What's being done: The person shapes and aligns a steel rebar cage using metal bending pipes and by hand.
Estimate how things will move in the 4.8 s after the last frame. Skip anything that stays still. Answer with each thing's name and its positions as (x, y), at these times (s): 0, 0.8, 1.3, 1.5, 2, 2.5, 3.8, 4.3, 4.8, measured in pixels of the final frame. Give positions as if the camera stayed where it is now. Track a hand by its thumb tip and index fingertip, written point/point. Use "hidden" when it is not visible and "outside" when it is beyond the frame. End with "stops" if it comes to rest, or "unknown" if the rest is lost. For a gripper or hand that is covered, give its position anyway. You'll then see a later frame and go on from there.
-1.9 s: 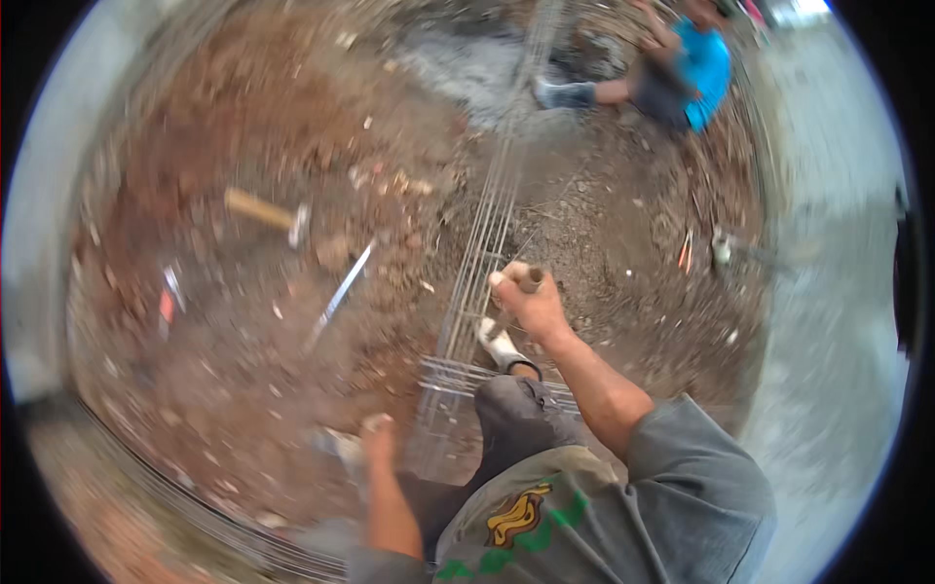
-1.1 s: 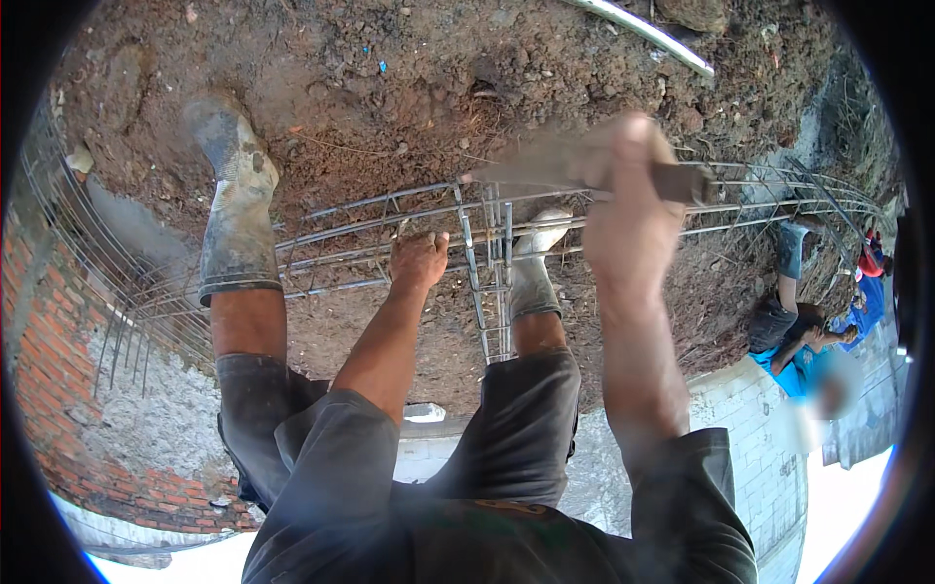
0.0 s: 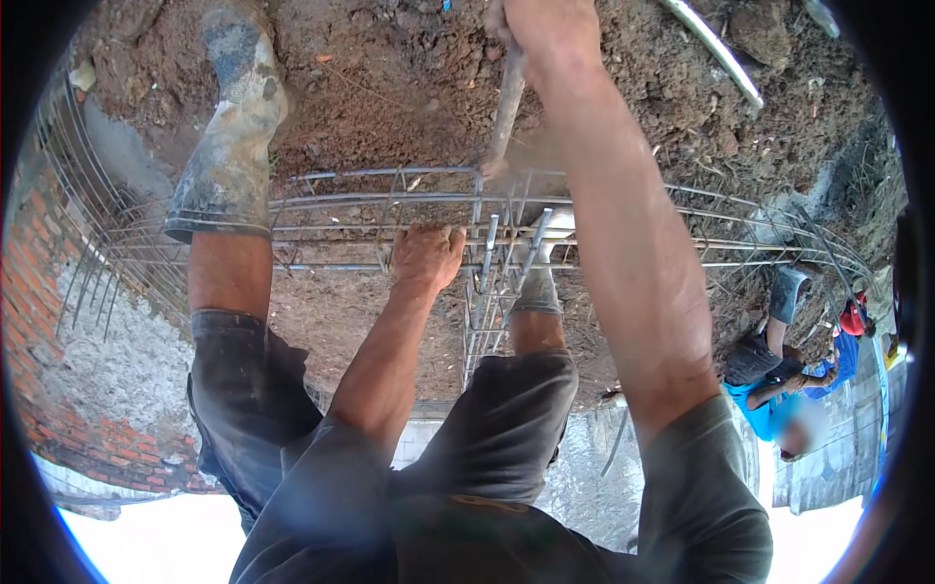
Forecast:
rusty rebar bending key with notched head: (510, 91) (500, 110) hidden hidden hidden (372, 147) (373, 153) (372, 157) (378, 147)
left hand: (460, 228)/(444, 228) (464, 233)/(444, 234) (464, 239)/(447, 250) (465, 235)/(444, 251) (466, 236)/(454, 244) (457, 248)/(449, 245) (459, 242)/(445, 240) stops

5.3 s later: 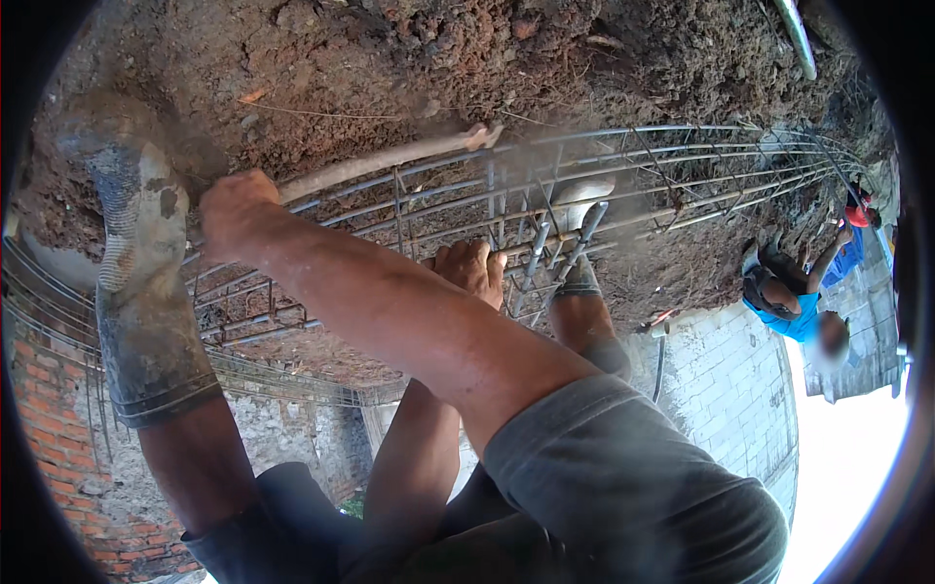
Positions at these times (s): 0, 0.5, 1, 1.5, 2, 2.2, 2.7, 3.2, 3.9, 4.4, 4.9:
rusty rebar bending key with notched head: (358, 168) (361, 190) (360, 171) (361, 190) (350, 190) (356, 185) (366, 184) (334, 183) (378, 91) (377, 139) (328, 158)
left hand: (500, 258)/(479, 250) (498, 248)/(481, 247) (502, 249)/(483, 242) (460, 245)/(448, 229) (367, 206)/(346, 206) (353, 161)/(362, 159) (356, 166)/(366, 165) (355, 151)/(364, 149) (417, 83)/(416, 88) (400, 112)/(393, 107) (377, 144)/(364, 148)
right hand: (214, 253)/(225, 226) (227, 280)/(240, 254) (217, 260)/(229, 232) (231, 294)/(234, 271) (225, 277)/(234, 256) (222, 268)/(231, 246) (235, 283)/(233, 265) (172, 286)/(178, 248) (175, 30)/(224, 24) (188, 158)/(203, 135) (195, 191)/(203, 162)

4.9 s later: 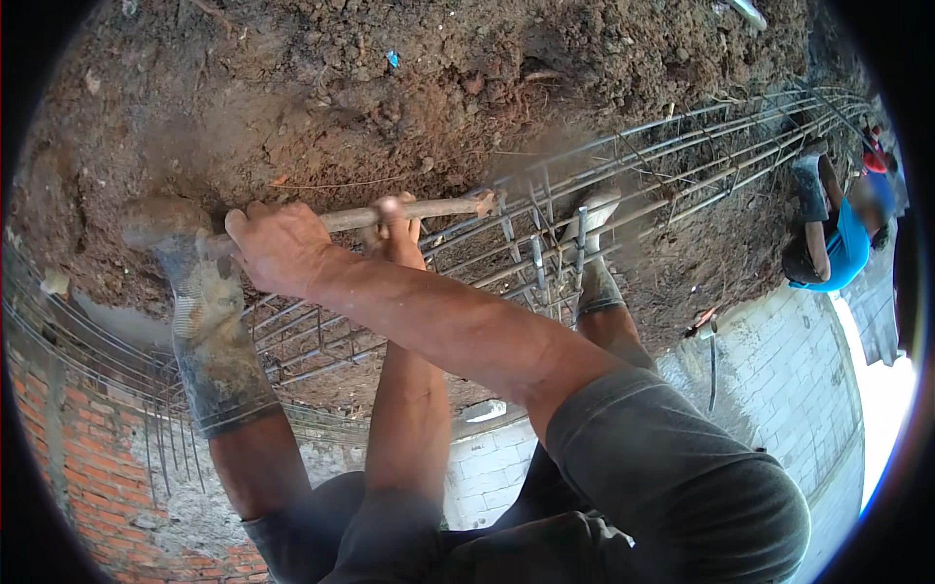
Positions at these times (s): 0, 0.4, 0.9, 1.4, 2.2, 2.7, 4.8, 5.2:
rusty rebar bending key with notched head: (351, 219) (374, 232) (404, 226) (413, 222) (732, 189) (722, 165) (492, 149) (250, 281)
left hand: (388, 203)/(382, 206) (456, 239)/(433, 240) (462, 234)/(438, 224) (462, 235)/(447, 232) (476, 235)/(457, 226) (492, 214)/(457, 214) (515, 246)/(495, 253) (509, 256)/(496, 244)
right hand: (245, 256)/(249, 233) (252, 289)/(252, 264) (269, 296)/(270, 269) (272, 291)/(270, 269) (883, 163)/(838, 188) (868, 207)/(827, 176) (215, 126)/(232, 81) (257, 313)/(273, 270)

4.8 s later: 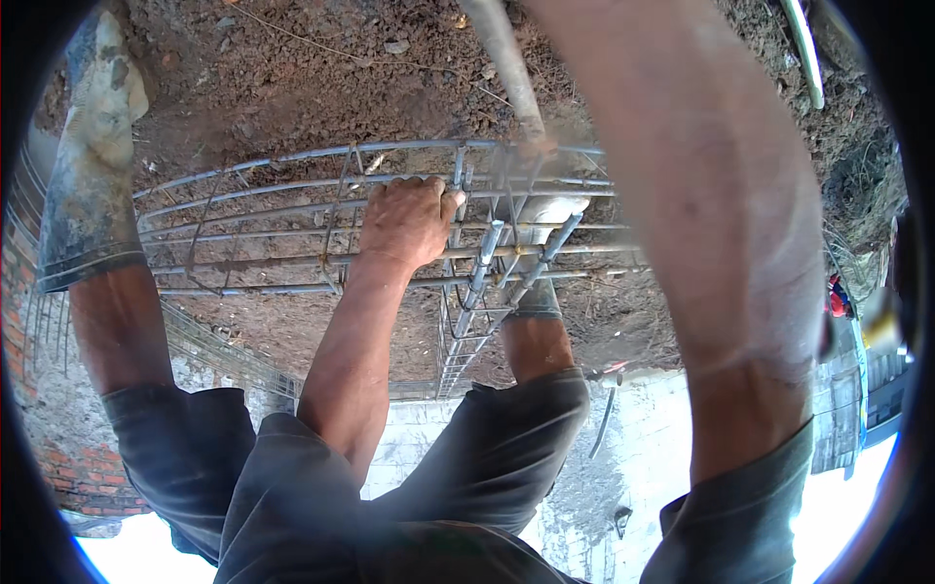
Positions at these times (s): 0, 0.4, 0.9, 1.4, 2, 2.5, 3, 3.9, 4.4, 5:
rusty rebar bending key with notched head: (497, 44) (146, 109) (362, 119) outside (587, 25) (576, 40) (566, 56) (687, 26) outside outside
shiny steel pipe: (802, 44) (802, 44) (802, 44) (802, 44) (802, 44) (802, 44) (802, 44) (802, 44) outside (613, 327)
left hand: (460, 198)/(433, 201) (449, 205)/(439, 189) (446, 191)/(427, 189) (452, 186)/(431, 186) (455, 183)/(434, 185) (453, 191)/(431, 197) (451, 180)/(431, 178) (510, 107)/(461, 39) (334, 2)/(320, 39) (327, 22)/(319, 42)

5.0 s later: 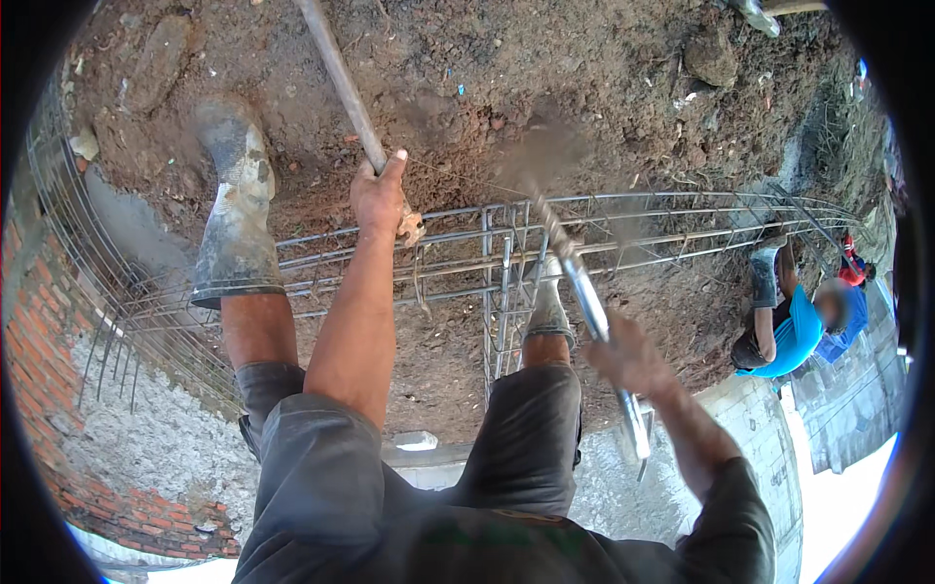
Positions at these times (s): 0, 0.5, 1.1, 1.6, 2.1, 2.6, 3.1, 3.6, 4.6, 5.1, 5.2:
rusty rebar bending key with notched head: (348, 95) (393, 130) stops
shiny steel pipe: (592, 310) (537, 339) (546, 282) (711, 375) (753, 433) (473, 252) (484, 262) (499, 233) (480, 212) (502, 184) (506, 177)
left hand: (403, 155)/(395, 164) (471, 202)/(456, 215) (579, 231)/(570, 255) (628, 375)/(611, 341) (501, 320)/(476, 314) (476, 257)/(472, 254) (498, 224)/(497, 217) (499, 216)/(496, 214) (499, 217)/(497, 213) (496, 223)/(493, 219) (495, 224)/(492, 218)
right hand: (586, 339)/(587, 329) (525, 327)/(513, 329) (609, 360)/(589, 349) (779, 374)/(763, 364) (800, 396)/(773, 405) (456, 199)/(457, 213) (476, 265)/(469, 256) (496, 212)/(487, 221) (448, 146)/(456, 171) (482, 96)/(492, 127) (487, 86)/(494, 119)

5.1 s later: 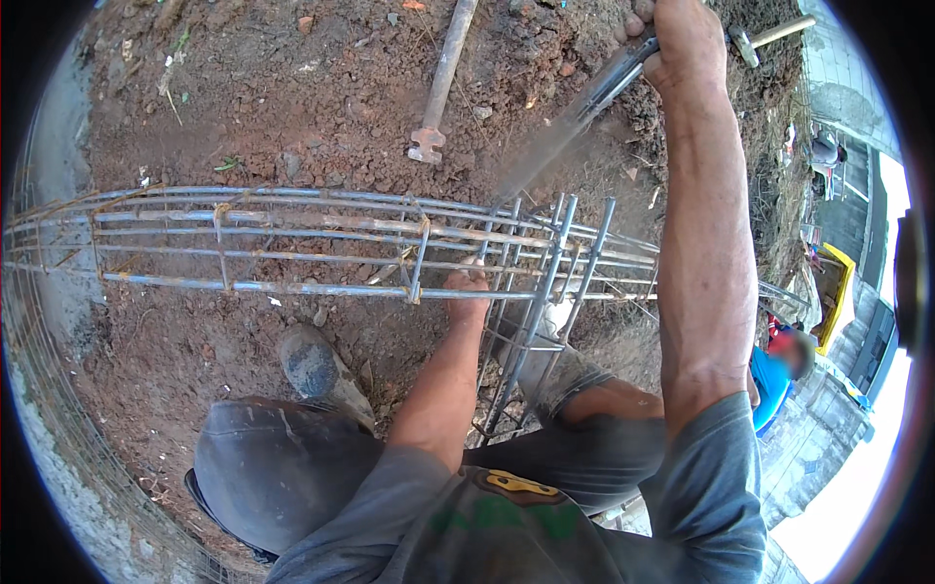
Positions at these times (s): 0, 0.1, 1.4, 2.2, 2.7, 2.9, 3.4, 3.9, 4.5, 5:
shiny steel pipe: (596, 99) (599, 95) (581, 104) (598, 139) (599, 148) (610, 151) (614, 265) (607, 155) (616, 236) (600, 125)
left hand: (479, 262)/(472, 261) (480, 261)/(472, 258) (493, 287)/(480, 287) (399, 151)/(383, 169) (399, 148)/(387, 170) (402, 148)/(384, 163) (404, 145)/(388, 166) (406, 152)/(390, 169) (406, 151)/(388, 167) (475, 149)/(441, 122)
right hand: outside outside outside outside/(650, 16) outside/(634, 26) (660, 4)/(633, 39) (721, 118)/(678, 167) outside (665, 26)/(654, 134) outside

